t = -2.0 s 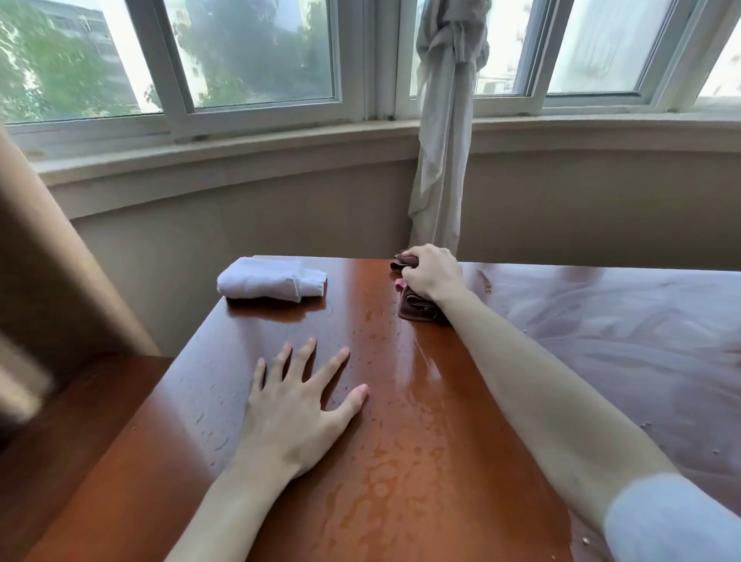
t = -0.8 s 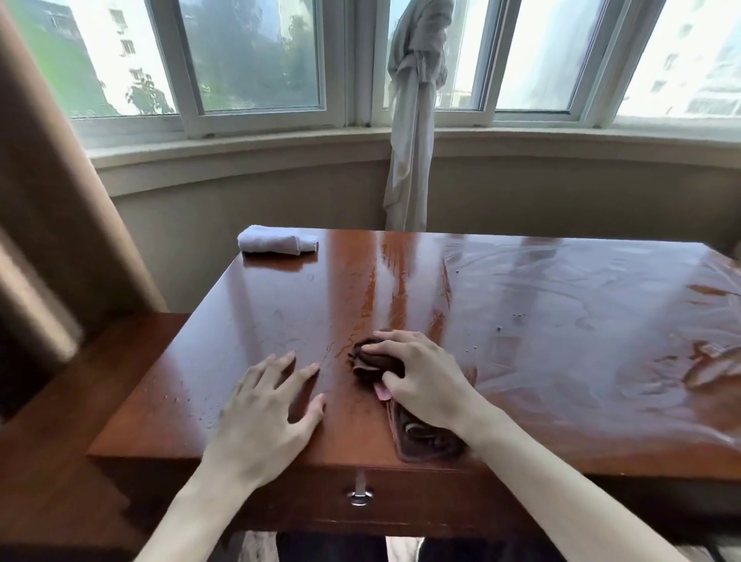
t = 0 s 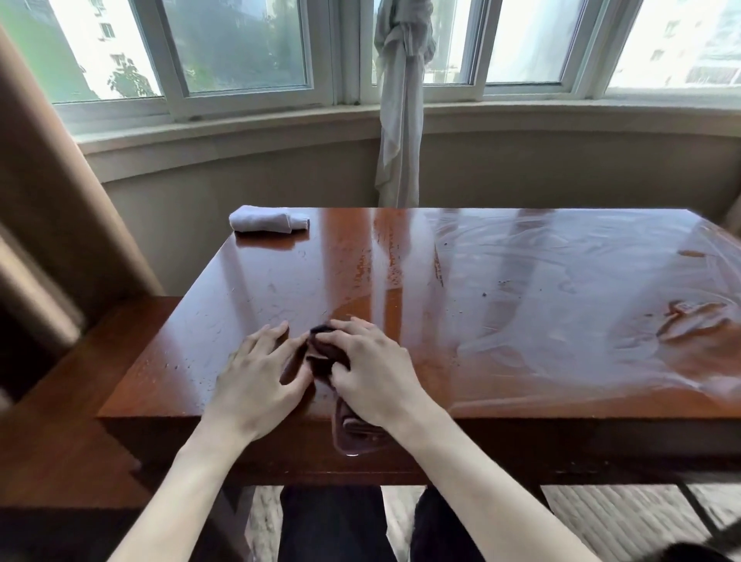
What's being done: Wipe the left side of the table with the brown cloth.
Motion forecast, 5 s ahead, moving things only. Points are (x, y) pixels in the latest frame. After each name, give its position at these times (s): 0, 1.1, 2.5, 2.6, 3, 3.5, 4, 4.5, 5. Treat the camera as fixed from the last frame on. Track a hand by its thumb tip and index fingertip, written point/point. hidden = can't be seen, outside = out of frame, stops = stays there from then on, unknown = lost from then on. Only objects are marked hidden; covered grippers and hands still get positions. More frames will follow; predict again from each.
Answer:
brown cloth: (346, 400) (373, 338) (426, 377) (436, 371) (448, 358) (420, 336) (427, 235) (425, 269) (420, 281)
left hand: (312, 361)/(307, 330) (312, 361)/(309, 327) (313, 361)/(308, 325) (312, 359)/(308, 324) (312, 359)/(308, 325) (370, 299)/(354, 280) (379, 267)/(363, 247) stops
right hand: (336, 362)/(319, 331) (369, 306)/(354, 289) (405, 350)/(389, 320) (418, 344)/(399, 318) (430, 324)/(417, 301) (402, 301)/(392, 282) (421, 211)/(418, 209) (415, 243)/(409, 235) (404, 254)/(397, 241)

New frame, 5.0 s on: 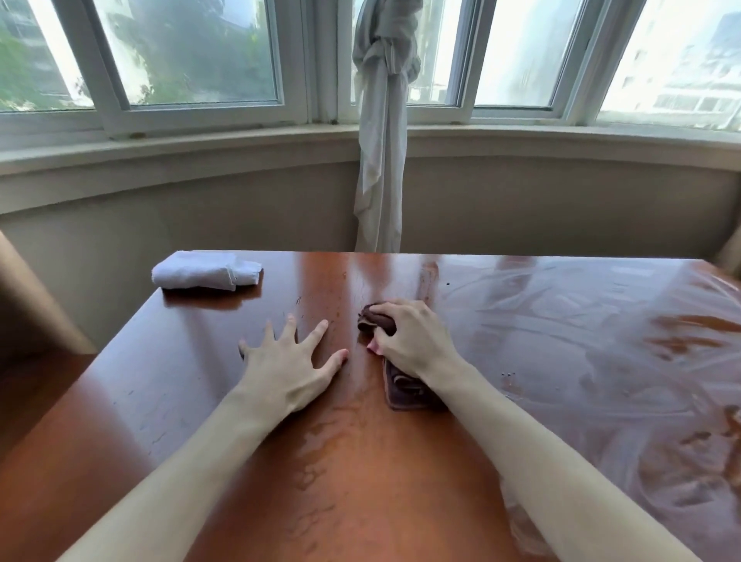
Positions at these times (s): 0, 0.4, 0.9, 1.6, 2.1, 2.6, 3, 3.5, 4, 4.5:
brown cloth: (398, 367) (386, 280) (380, 395) (373, 278) (390, 421) (405, 312) (401, 292) (390, 454) (399, 286) (387, 382)
right hand: (377, 331)/(369, 311) (374, 260)/(370, 248) (364, 359)/(357, 325) (366, 256)/(363, 244) (370, 378)/(359, 340) (397, 286)/(387, 275) (397, 270)/(388, 259) (363, 414)/(340, 369) (393, 267)/(385, 253) (364, 348)/(349, 317)

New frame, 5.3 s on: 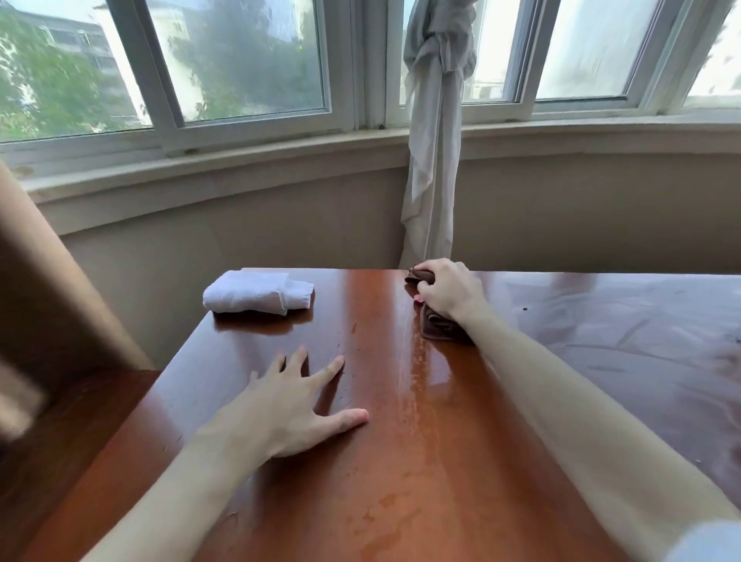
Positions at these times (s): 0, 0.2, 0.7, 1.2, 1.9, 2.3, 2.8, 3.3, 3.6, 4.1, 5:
brown cloth: (435, 312) (434, 308) outside (460, 310) (481, 484) (481, 312) (484, 366) (505, 386) (493, 297) (509, 424) (483, 299)
left hand: (364, 416)/(342, 353) (364, 414)/(342, 354) (370, 420)/(340, 353) (364, 419)/(343, 353) (412, 417)/(378, 346) (417, 431)/(391, 355) (428, 425)/(393, 349) (425, 435)/(392, 354) (422, 431)/(394, 354) (434, 431)/(393, 351) (419, 423)/(391, 352)
right hand: (424, 288)/(413, 274) (424, 285)/(416, 272) (419, 521)/(371, 468) (451, 282)/(438, 271) (451, 428)/(425, 392) (473, 285)/(462, 276) (474, 331)/(465, 316) (482, 346)/(466, 324) (486, 272)/(480, 267) (491, 383)/(473, 352) (475, 274)/(472, 258)

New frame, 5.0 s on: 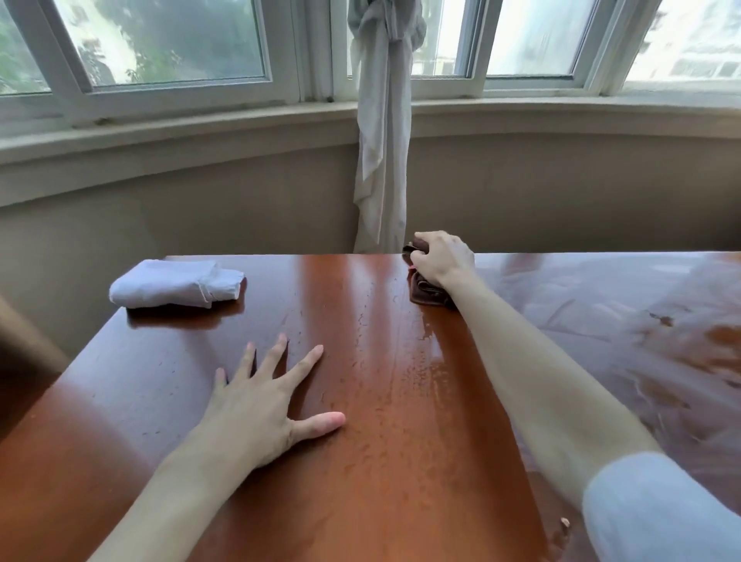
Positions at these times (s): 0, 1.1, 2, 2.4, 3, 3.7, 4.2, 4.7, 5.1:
brown cloth: (426, 282) (385, 292) outside outside (184, 518) outside outside (292, 516) (310, 378)
left hand: (344, 420)/(322, 343) (342, 417)/(320, 343) outside outside outside outside outside outside/(180, 478) outside/(195, 467)
right hand: (418, 256)/(415, 239) (373, 269)/(365, 253) outside (159, 553)/(137, 503) (153, 487)/(116, 459) outside (321, 544)/(296, 485) (253, 475)/(223, 444) (298, 344)/(287, 329)

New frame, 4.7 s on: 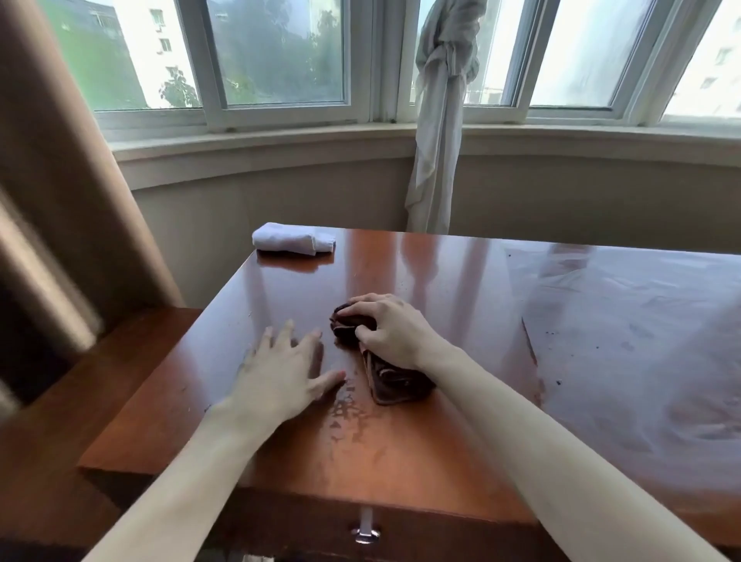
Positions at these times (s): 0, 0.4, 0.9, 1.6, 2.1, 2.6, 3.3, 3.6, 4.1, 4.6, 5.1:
brown cloth: (381, 359) (385, 300) (403, 434) (325, 403) (264, 427) (459, 399) (481, 408) (440, 414) (225, 438) (444, 386) (470, 345)
left hand: (342, 366)/(318, 328) (345, 369)/(324, 326) (345, 368)/(320, 333) (256, 407)/(261, 392) (215, 393)/(229, 366) (376, 403)/(384, 374) (382, 413)/(391, 383) (367, 403)/(378, 380) (117, 414)/(143, 393) (348, 382)/(362, 363) (412, 309)/(407, 293)
right hand: (361, 329)/(341, 315) (380, 274)/(371, 267) (382, 386)/(360, 359) (305, 364)/(285, 352) (254, 393)/(244, 379) (448, 359)/(434, 337) (465, 370)/(448, 346) (416, 374)/(397, 352) (213, 400)/(208, 384) (433, 349)/(412, 327) (460, 316)/(449, 296)

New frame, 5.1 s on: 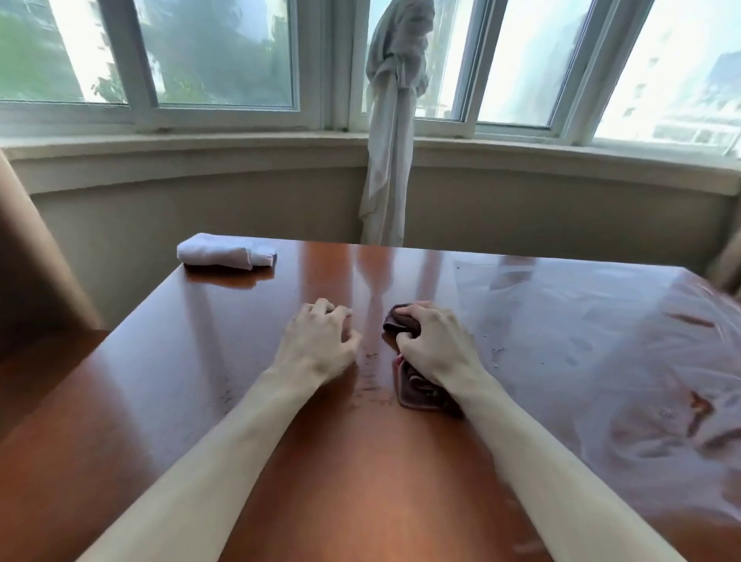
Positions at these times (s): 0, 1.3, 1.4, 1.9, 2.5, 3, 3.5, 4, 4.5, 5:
brown cloth: (417, 367) (435, 341) (439, 315) (439, 276) (453, 343) (462, 268) (455, 365) (453, 270) (447, 315) (435, 329)
left hand: (354, 330)/(351, 312) (377, 326)/(362, 301) (376, 323)/(362, 299) (375, 319)/(363, 295) (392, 311)/(380, 289) stops
right hand: (405, 337)/(395, 314) (424, 310)/(415, 292) (431, 286)/(422, 273) (440, 256)/(433, 251) (445, 308)/(432, 294) (463, 246)/(455, 243) (441, 328)/(428, 310) (456, 250)/(449, 245) (444, 288)/(435, 278) (429, 296)/(420, 287)

